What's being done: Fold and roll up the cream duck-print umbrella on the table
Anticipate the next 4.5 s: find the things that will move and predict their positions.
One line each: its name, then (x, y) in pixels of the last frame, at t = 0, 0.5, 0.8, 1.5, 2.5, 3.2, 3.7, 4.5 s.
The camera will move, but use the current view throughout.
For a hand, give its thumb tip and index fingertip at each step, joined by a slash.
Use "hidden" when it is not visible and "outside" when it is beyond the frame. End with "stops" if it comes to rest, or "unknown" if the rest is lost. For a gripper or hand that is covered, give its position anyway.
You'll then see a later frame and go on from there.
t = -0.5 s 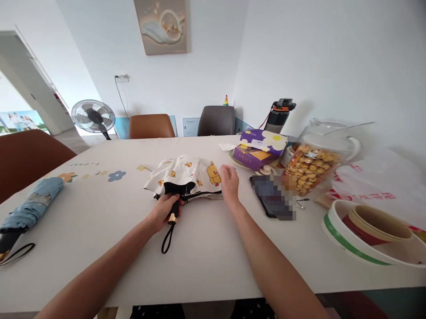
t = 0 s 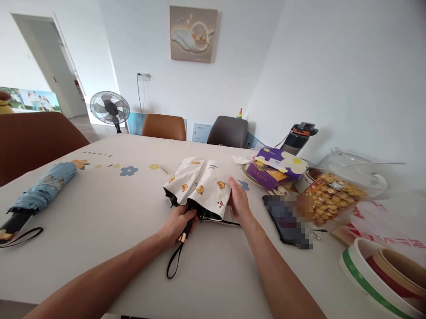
cream duck-print umbrella: (198, 189) (196, 193) (193, 194) (192, 191) (189, 191) (193, 192) (188, 191) (187, 187)
left hand: (197, 209)/(195, 216) (199, 218)/(196, 219) (199, 216)/(196, 219) (196, 203)/(199, 209) (188, 200)/(189, 205) (190, 202)/(191, 208) (190, 203)/(193, 208) (192, 206)/(195, 214)
right hand: (227, 180)/(223, 187) (182, 149)/(183, 147) (196, 171)/(192, 165) (203, 203)/(195, 200) (223, 204)/(224, 205) (228, 175)/(228, 177) (197, 180)/(199, 184) (189, 205)/(188, 204)

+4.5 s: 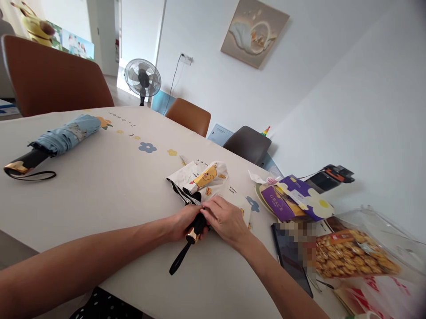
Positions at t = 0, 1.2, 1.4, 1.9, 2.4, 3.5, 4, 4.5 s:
cream duck-print umbrella: (208, 188) (204, 188) (203, 188) (208, 192) (206, 193) (211, 196) stops
left hand: (207, 209)/(208, 218) (211, 202)/(205, 220) (211, 204)/(206, 218) (212, 209)/(207, 219) stops
right hand: (207, 208)/(204, 206) (215, 206)/(206, 197) (220, 195)/(213, 187) (204, 160)/(213, 163) (202, 154)/(202, 157) (240, 196)/(247, 200) unknown

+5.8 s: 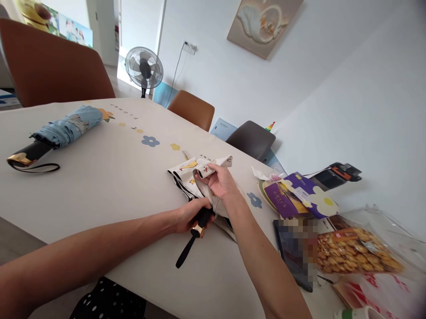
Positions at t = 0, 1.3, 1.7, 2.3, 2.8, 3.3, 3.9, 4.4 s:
cream duck-print umbrella: (203, 188) (205, 186) (206, 183) (210, 189) (213, 189) (210, 188) (205, 187) (208, 184)
left hand: (213, 205)/(214, 214) (207, 191)/(209, 207) (214, 195)/(209, 212) (216, 203)/(208, 213) (215, 202)/(208, 211) (216, 202)/(210, 212) (218, 202)/(210, 213) (211, 203)/(206, 207)
right hand: (209, 164)/(211, 161) (215, 180)/(213, 175) (216, 206)/(208, 197) (248, 209)/(248, 218) (267, 196)/(254, 189) (227, 188)/(222, 182) (191, 183)/(193, 185) (182, 184)/(186, 179)

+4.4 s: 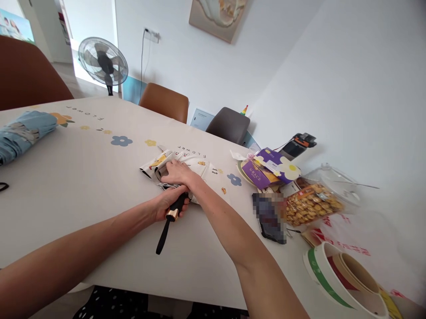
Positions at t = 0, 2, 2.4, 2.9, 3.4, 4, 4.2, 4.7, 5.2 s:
right hand: (162, 178)/(166, 172) (232, 172)/(218, 173) (228, 173)/(216, 174) (224, 155)/(226, 157) (230, 167)/(231, 172) (220, 147)/(222, 148) (209, 145)/(212, 146) (207, 138)/(214, 140) (204, 136)/(204, 140)

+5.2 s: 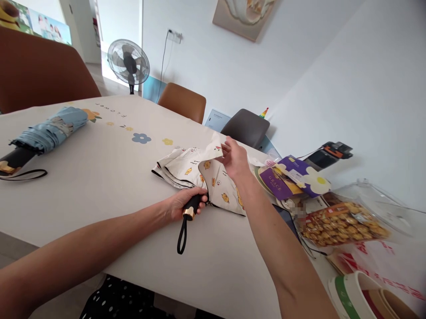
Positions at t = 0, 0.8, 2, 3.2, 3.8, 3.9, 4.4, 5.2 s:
left hand: (208, 191)/(204, 197) (211, 194)/(205, 200) (200, 196)/(198, 200) (206, 194)/(205, 205) (208, 200)/(199, 213) (206, 200)/(197, 210) (203, 195)/(199, 201) (206, 195)/(198, 204)
right hand: (225, 140)/(225, 144) (206, 207)/(195, 223) (208, 215)/(212, 214) (202, 200)/(201, 191) (214, 201)/(218, 187) (223, 197)/(229, 183) (241, 188)/(244, 188) (244, 186)/(232, 184)

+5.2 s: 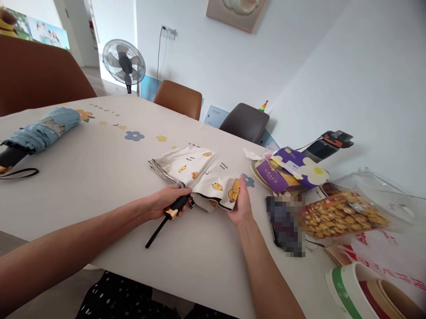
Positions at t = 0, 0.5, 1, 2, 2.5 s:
cream duck-print umbrella: (194, 175) (195, 174) (188, 172) (189, 165) (195, 170)
left hand: (195, 188)/(188, 198) (191, 190)/(190, 199) (194, 190)/(190, 198) (183, 176)/(187, 180) (189, 182)/(190, 192)
right hand: (236, 178)/(224, 177) (237, 174)/(231, 174) (209, 145)/(206, 145) (226, 172)/(222, 173) (239, 154)/(242, 165)

